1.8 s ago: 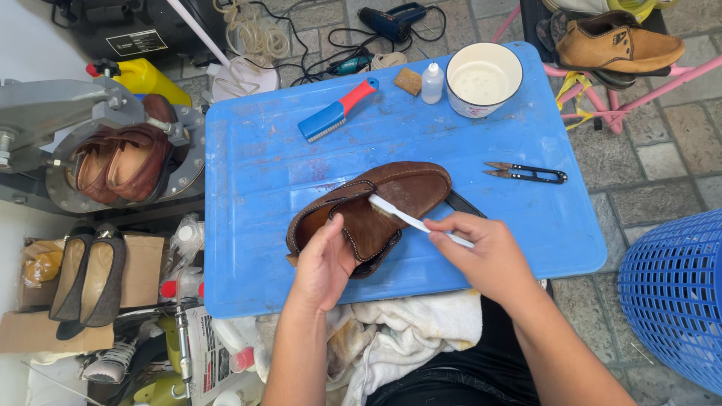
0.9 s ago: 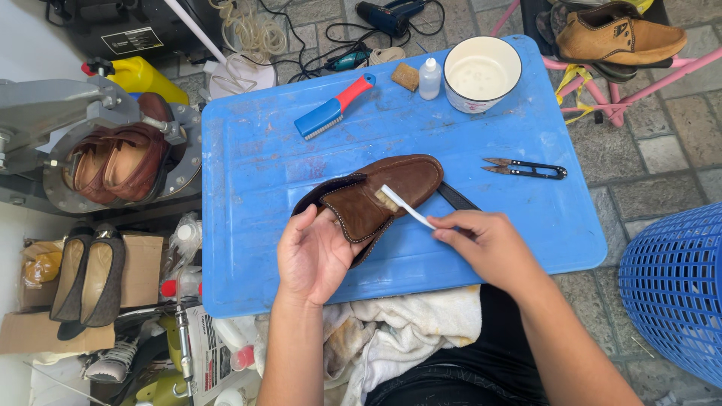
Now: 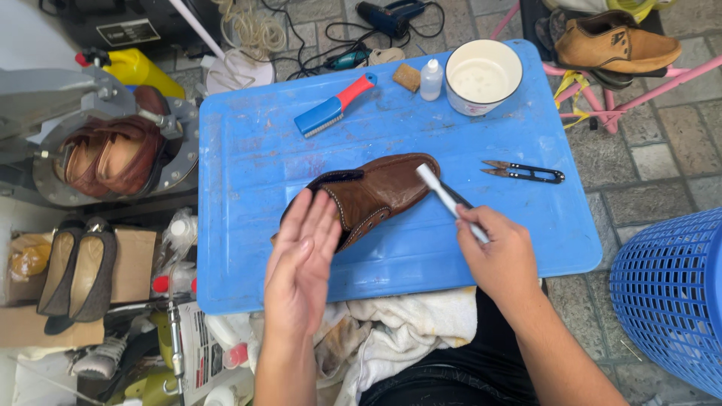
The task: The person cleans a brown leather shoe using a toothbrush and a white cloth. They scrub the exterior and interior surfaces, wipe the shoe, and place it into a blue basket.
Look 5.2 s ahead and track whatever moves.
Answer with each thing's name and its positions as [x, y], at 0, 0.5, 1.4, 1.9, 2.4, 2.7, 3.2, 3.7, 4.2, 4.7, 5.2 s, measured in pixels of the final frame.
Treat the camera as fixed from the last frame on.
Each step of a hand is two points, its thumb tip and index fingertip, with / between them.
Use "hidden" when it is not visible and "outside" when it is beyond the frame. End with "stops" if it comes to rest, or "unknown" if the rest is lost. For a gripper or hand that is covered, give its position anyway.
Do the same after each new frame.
brown leather shoe: [361, 200] [351, 211] [363, 219] [362, 220] [351, 213] [353, 207] [354, 196] [332, 198] [349, 195] [338, 189] [342, 190]
white toothbrush: [451, 203] [417, 221] [452, 201] [450, 211] [469, 198] [502, 187] [486, 194] [484, 201] stops
left hand: [304, 239]/[308, 197] [325, 262]/[275, 220] [329, 272]/[304, 230] [324, 275]/[305, 234] [331, 265]/[268, 222] [326, 273]/[299, 258] [343, 238]/[328, 241] [300, 221]/[300, 206] [318, 218]/[315, 217] [306, 209]/[300, 200] [279, 192]/[290, 213]
right hand: [460, 227]/[461, 215] [426, 240]/[423, 225] [456, 214]/[458, 202] [455, 225]/[454, 216] [471, 216]/[474, 199] [502, 203]/[508, 183] [497, 205]/[508, 178] [348, 162]/[366, 111] [375, 157]/[385, 125] [346, 186]/[388, 119] [350, 187]/[395, 121]

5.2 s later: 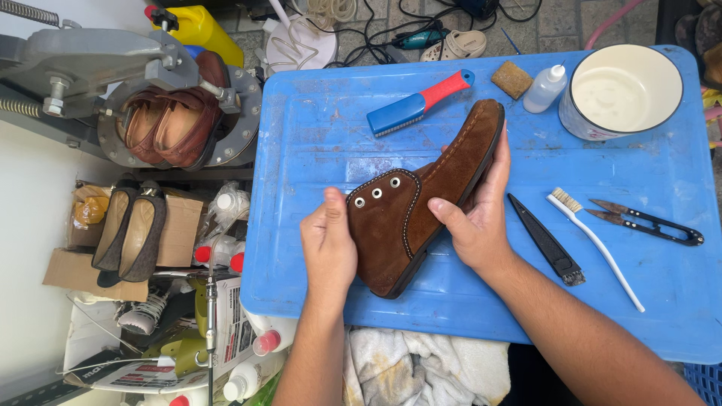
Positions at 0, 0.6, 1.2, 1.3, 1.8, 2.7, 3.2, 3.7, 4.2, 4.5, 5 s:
brown leather shoe: [420, 203] [421, 204] [428, 190] [401, 213] [406, 204] [410, 194] [402, 195] [397, 203] [404, 222] [405, 228] [406, 236]
left hand: [343, 193]/[352, 218] [347, 210]/[360, 225] [360, 196]/[375, 200] [352, 191]/[366, 199] [357, 192]/[369, 197] [378, 233]/[370, 190] [374, 224]/[364, 187] [387, 250]/[376, 236] [378, 265]/[365, 272] [394, 259]/[374, 255] [390, 269]/[400, 272]
right hand: [432, 202]/[502, 125] [439, 201]/[501, 124] [398, 252]/[377, 216] [412, 215]/[399, 177] [418, 218]/[415, 180] [404, 270]/[389, 261] [432, 218]/[425, 196] [473, 165]/[479, 121] [437, 197]/[450, 152] [447, 183]/[448, 162] [461, 171]/[456, 159]

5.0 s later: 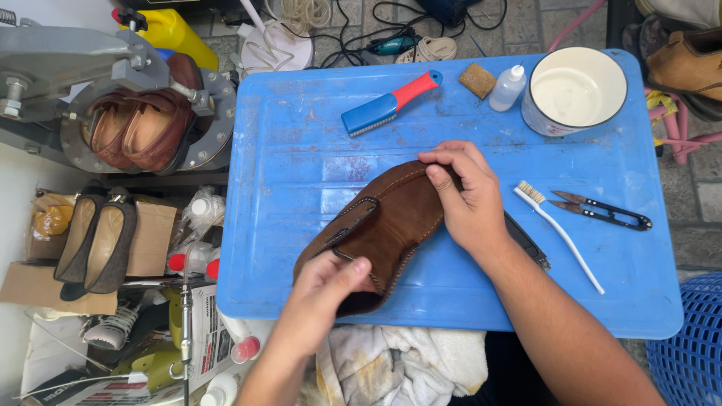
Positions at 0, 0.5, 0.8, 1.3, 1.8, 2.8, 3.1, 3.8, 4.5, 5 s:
brown leather shoe: [378, 231] [384, 212] [390, 209] [391, 204] [387, 203] [387, 199] [390, 203] [390, 204] [395, 207] [396, 205]
white toothbrush: [562, 232] [562, 232] [578, 206] [590, 96] [573, 139] [490, 165] [489, 170] [442, 200] [444, 218] [401, 263]
left hand: [362, 263]/[373, 267] [356, 209]/[378, 195] [363, 196]/[388, 183] [371, 177]/[397, 189] [376, 173]/[387, 175] [375, 203]/[390, 190] [377, 209]/[391, 191] [376, 220]/[394, 192] [355, 185]/[394, 180] [347, 186]/[396, 181]
right hand: [429, 168]/[424, 158] [549, 224]/[557, 207] [583, 224]/[587, 203] [621, 95]/[607, 91] [578, 154]/[574, 134] [488, 186]/[485, 182] [485, 194]/[480, 181] [450, 209]/[441, 188] [455, 241]/[449, 224] [424, 273]/[414, 249]

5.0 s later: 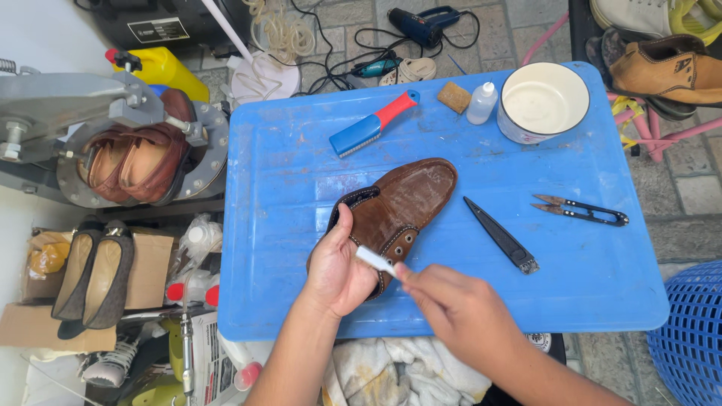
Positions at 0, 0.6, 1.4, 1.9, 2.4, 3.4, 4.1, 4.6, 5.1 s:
brown leather shoe: [389, 220] [400, 230] [396, 231] [440, 222] [440, 222] [313, 256] [331, 247] [253, 359] outside
white toothbrush: [395, 272] [422, 228] [487, 209] [518, 208] [548, 207] [545, 234] stops
metal air blow gun with red trigger: [187, 367] [187, 367] [187, 367] [187, 367] [195, 333] hidden [329, 140] [318, 197] [343, 240]
left hand: [342, 204]/[387, 198] [330, 213]/[406, 213] [326, 219]/[396, 214] [238, 286]/[235, 272] [206, 350]/[192, 350] [201, 208]/[186, 188] [318, 245]/[305, 222] [194, 376]/[223, 343] outside/[79, 371]
right hand: [418, 282]/[408, 260] [427, 253]/[419, 227] [496, 231]/[495, 216] unknown

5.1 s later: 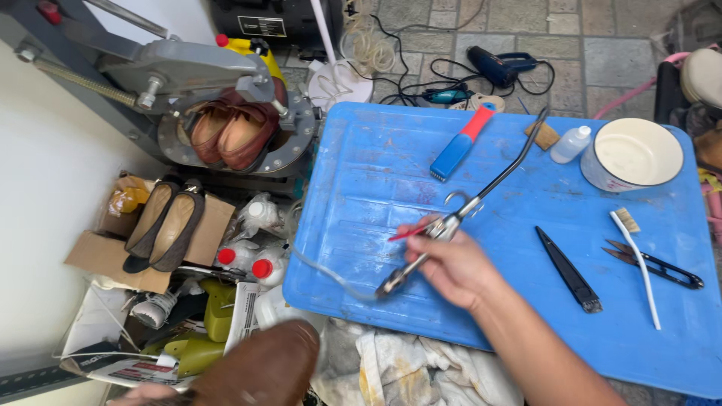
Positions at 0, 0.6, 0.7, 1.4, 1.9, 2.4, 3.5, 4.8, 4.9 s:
brown leather shoe: [248, 378] [320, 213] [332, 224] [341, 216] [341, 216] [336, 219] [345, 177] stops
metal air blow gun with red trigger: [442, 231] [422, 377] [433, 377] [463, 363] [488, 293] [435, 323] [406, 324] stops
left hand: [147, 367]/[183, 296] [281, 249]/[285, 209] [286, 239]/[294, 204] [383, 352]/[365, 340] [422, 359]/[420, 365] [309, 218]/[309, 199] [325, 196]/[324, 160] stops
right hand: [415, 239]/[419, 227] [397, 405]/[397, 402] [403, 403]/[403, 401] [427, 359]/[423, 366] [465, 289]/[450, 278] [407, 323]/[407, 325] [380, 326]/[385, 346] stops

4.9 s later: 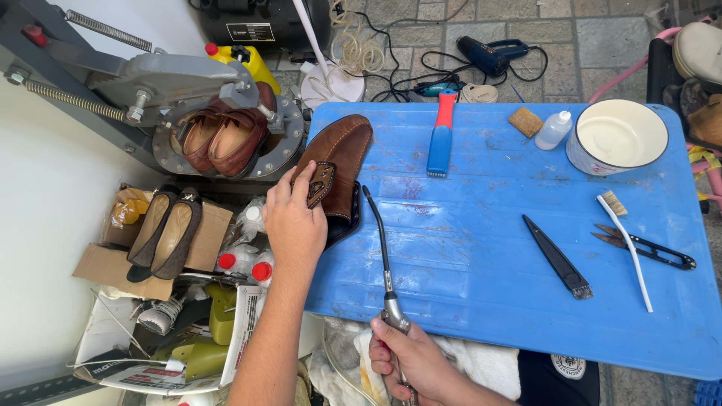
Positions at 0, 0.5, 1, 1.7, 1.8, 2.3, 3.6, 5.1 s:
brown leather shoe: [332, 178] [331, 177] [332, 177] [331, 179] [331, 179] [334, 181] [380, 223] [369, 216]
metal air blow gun with red trigger: [394, 315] [390, 317] [393, 311] [387, 319] [388, 318] [405, 321] [486, 308] [460, 306]
left hand: [312, 200]/[310, 164] [312, 200]/[310, 162] [312, 202]/[311, 163] [312, 201]/[309, 163] [311, 201]/[309, 163] [305, 184]/[308, 161] [352, 221]/[352, 201] [348, 238]/[356, 208]
right hand: [373, 317]/[384, 342] [371, 319]/[383, 345] [374, 315]/[382, 336] [368, 323]/[379, 352] [370, 321]/[380, 350] [385, 325]/[384, 331] [459, 297]/[437, 281] [435, 300]/[424, 319]

